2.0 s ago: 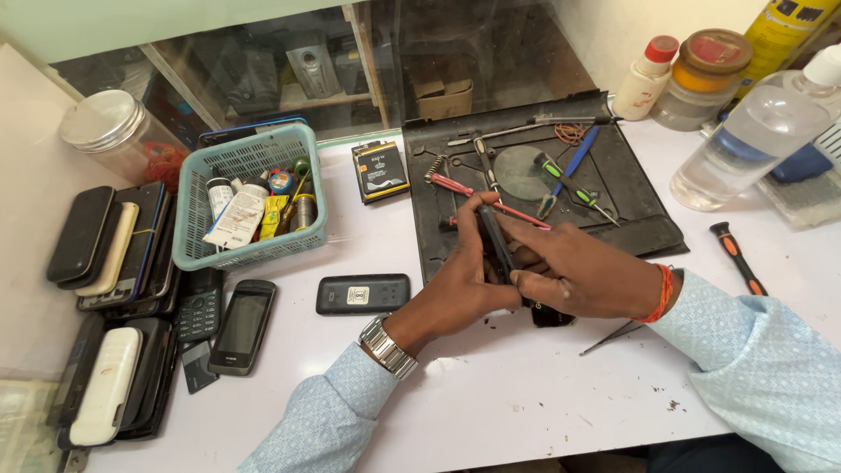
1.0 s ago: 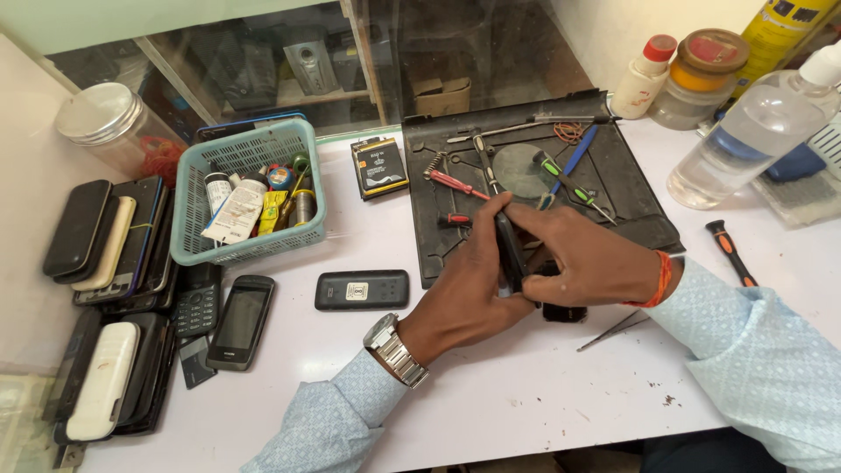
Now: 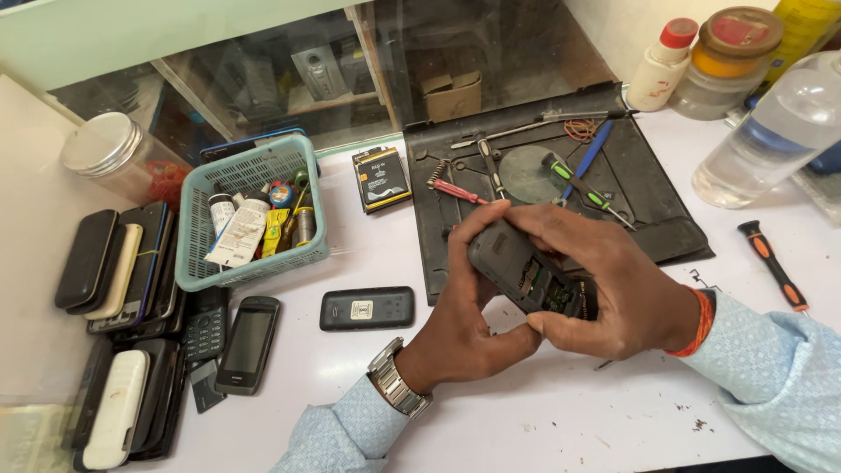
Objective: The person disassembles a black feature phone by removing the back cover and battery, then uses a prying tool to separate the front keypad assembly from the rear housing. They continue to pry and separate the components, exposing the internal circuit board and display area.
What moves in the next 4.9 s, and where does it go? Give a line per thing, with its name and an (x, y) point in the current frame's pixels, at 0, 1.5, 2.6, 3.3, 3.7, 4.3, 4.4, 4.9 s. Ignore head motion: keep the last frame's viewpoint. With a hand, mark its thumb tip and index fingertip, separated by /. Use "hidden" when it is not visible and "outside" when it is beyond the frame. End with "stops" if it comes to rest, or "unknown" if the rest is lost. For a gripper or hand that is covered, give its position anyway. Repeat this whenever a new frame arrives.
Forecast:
black phone front cover with keypad: (515, 284) (501, 254) (499, 256) (481, 246) (481, 240) (486, 239) stops
phone body with screen and circuit board: (528, 272) (507, 248) (505, 246) (488, 236) (483, 231) (486, 229) (485, 227) (491, 231)
left hand: (537, 331)/(501, 206) (517, 268)/(478, 194) (474, 245)/(491, 204) (496, 251)/(463, 194) (510, 260)/(454, 188) (519, 259)/(463, 190) (519, 255)/(463, 188) (527, 263)/(472, 192)
right hand: (540, 326)/(513, 216) (541, 305)/(497, 216) (526, 277)/(509, 229) (535, 278)/(492, 221) (540, 280)/(494, 225) (539, 270)/(500, 225) stops

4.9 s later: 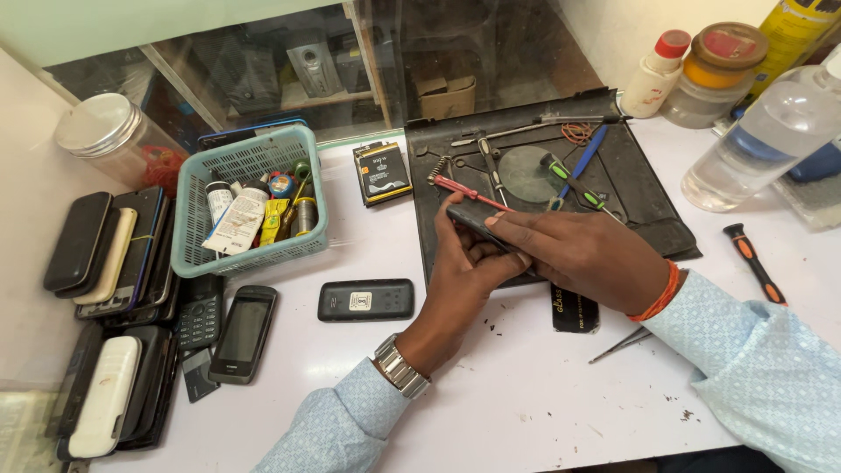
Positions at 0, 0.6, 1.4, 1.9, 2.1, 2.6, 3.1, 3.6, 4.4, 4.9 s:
black phone front cover with keypad: (486, 238) (479, 242) (485, 244) (494, 252) (491, 252) (475, 256) (478, 263) (473, 258) (457, 246) (452, 249)
phone body with screen and circuit board: (488, 229) (478, 233) (486, 235) (497, 223) (517, 215) (520, 217) (535, 230) (546, 221) (538, 231) (530, 246)
left hand: (523, 260)/(469, 191) (504, 251)/(466, 201) (516, 260)/(474, 197) (504, 268)/(469, 205) (493, 256)/(480, 207) (469, 217)/(485, 205) (462, 211)/(493, 200) (443, 205)/(493, 187) (416, 195)/(473, 174) (411, 206)/(461, 182)
right hand: (532, 266)/(496, 219) (523, 268)/(488, 222) (522, 270)/(489, 219) (512, 245)/(500, 204) (522, 223)/(508, 193) (527, 216)/(507, 201) (529, 218)/(508, 218) (543, 212)/(518, 208) (536, 212)/(512, 217) (554, 190)/(497, 212)

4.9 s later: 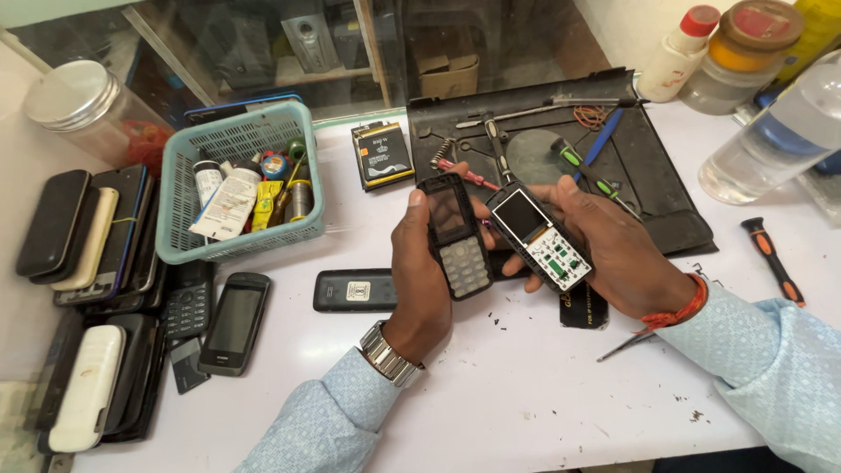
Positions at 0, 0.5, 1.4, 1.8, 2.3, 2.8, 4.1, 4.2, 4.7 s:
black phone front cover with keypad: (455, 236) (450, 232) (461, 232) (468, 236) (409, 216) (482, 199) (508, 241) (515, 245) (525, 239)
phone body with screen and circuit board: (539, 236) (530, 251) (530, 263) (544, 297) stops
blue toothbrush: (598, 145) (598, 145) (598, 145) (598, 145) (598, 145) (607, 131) (582, 181) (594, 185) (617, 191)
left hand: (413, 191)/(465, 166) (404, 192)/(458, 166) (417, 186)/(480, 165) (425, 187)/(489, 166) (366, 184)/(405, 147) (454, 142)/(518, 137) (464, 190)/(539, 200) (476, 193)/(551, 209) (489, 198)/(563, 188)
right hand: (564, 177)/(502, 198) (528, 238)/(502, 210) (529, 240)/(522, 193) (556, 205)/(551, 168) (621, 135)/(619, 99) (570, 194)/(554, 179) (582, 184)/(585, 171) (582, 186)/(589, 170) (582, 181)/(574, 150)

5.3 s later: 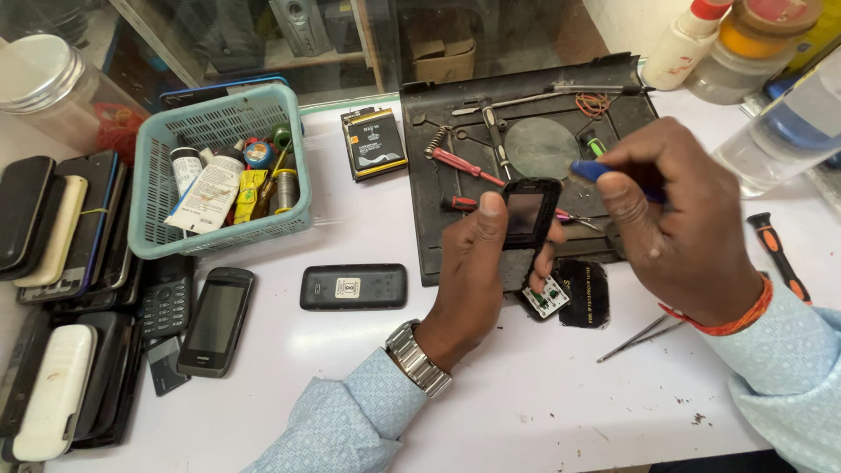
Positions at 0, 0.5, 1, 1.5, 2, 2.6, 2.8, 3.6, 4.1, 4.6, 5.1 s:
blue toothbrush: (631, 185) (646, 199) (650, 201) (650, 196) (674, 190) (659, 199) (674, 191) (676, 184) (677, 224) (640, 209) (608, 197)
left hand: (496, 196)/(558, 234) (506, 199)/(558, 242) (505, 202)/(552, 229) (503, 195)/(559, 225) (504, 194)/(559, 224) (512, 196)/(564, 240) (500, 192)/(559, 231) (491, 197)/(578, 227) (484, 189)/(561, 215) (489, 184)/(562, 192) (494, 187)/(556, 219)
right hand: (595, 180)/(614, 163) (564, 203)/(582, 189) (556, 202)/(578, 187) (562, 191)/(587, 178) (571, 196)/(590, 182) (565, 196)/(583, 184) (565, 192)/(586, 180) (614, 177)/(638, 163) (603, 226)/(639, 190) (562, 287)/(576, 262) (556, 197)/(576, 182)

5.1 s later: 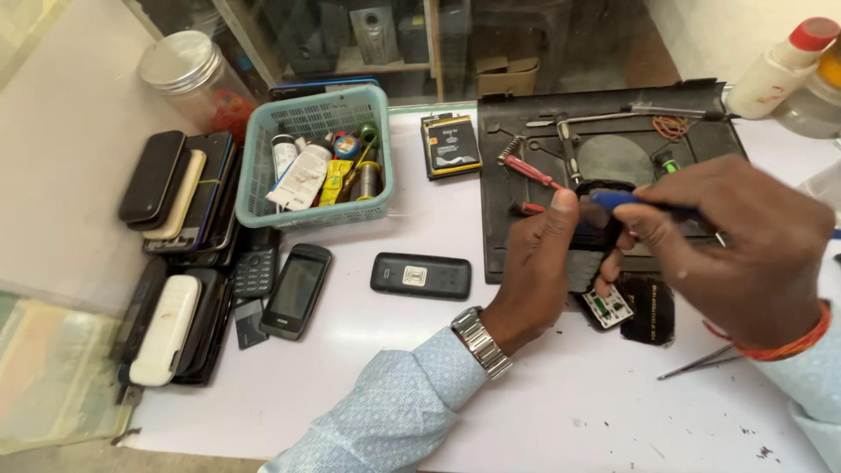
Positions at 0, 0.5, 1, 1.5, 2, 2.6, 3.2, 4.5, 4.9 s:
blue toothbrush: (690, 213) (728, 232) (728, 227) (725, 224) (715, 230) (713, 227) (720, 222) (730, 216) (733, 222)
left hand: (563, 197)/(621, 235) (579, 209)/(635, 243) (575, 202)/(626, 242) (571, 200)/(623, 247) (572, 206)/(621, 251) (571, 208)/(623, 258) (574, 202)/(638, 243) (554, 196)/(633, 236) (566, 200)/(622, 242)
right hand: (627, 212)/(650, 199) (642, 219)/(677, 212) (641, 208)/(658, 197) (639, 213)/(657, 205) (627, 212)/(648, 204) (624, 217)/(648, 206) (659, 214)/(682, 205) (657, 210)/(698, 195) (637, 215)/(662, 204)

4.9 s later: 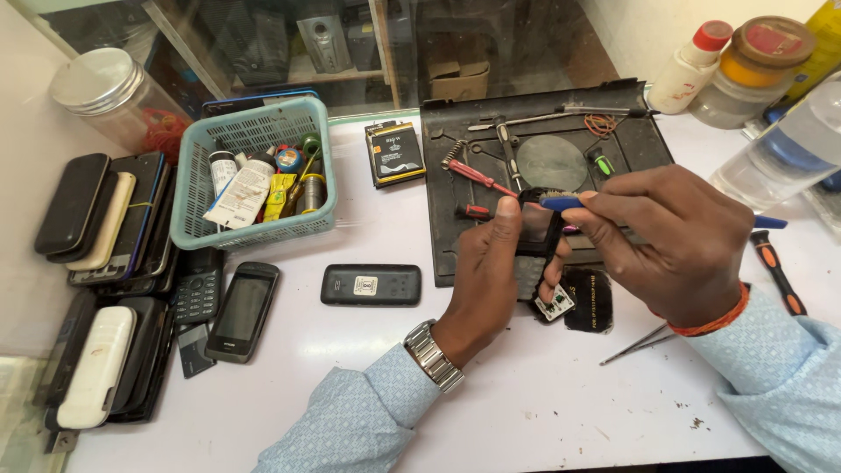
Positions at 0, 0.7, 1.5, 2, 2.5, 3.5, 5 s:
black phone front cover with keypad: (532, 246) (530, 244) (525, 227) (516, 218) (505, 212) (476, 197) (530, 240)
blue toothbrush: (657, 212) (649, 211) (622, 206) (619, 211) (609, 225) (589, 244) (602, 222)
left hand: (509, 201)/(566, 236) (503, 198)/(560, 239) (494, 189)/(552, 196) (485, 177)/(541, 176) (467, 175)/(532, 158) (431, 162)/(471, 121) (476, 188)/(551, 175)
right hand: (574, 210)/(594, 198) (572, 206)/(590, 196) (573, 194)/(590, 184) (566, 196)/(581, 186) (552, 215)/(565, 206) (525, 252)/(535, 238) (534, 212)/(545, 203)

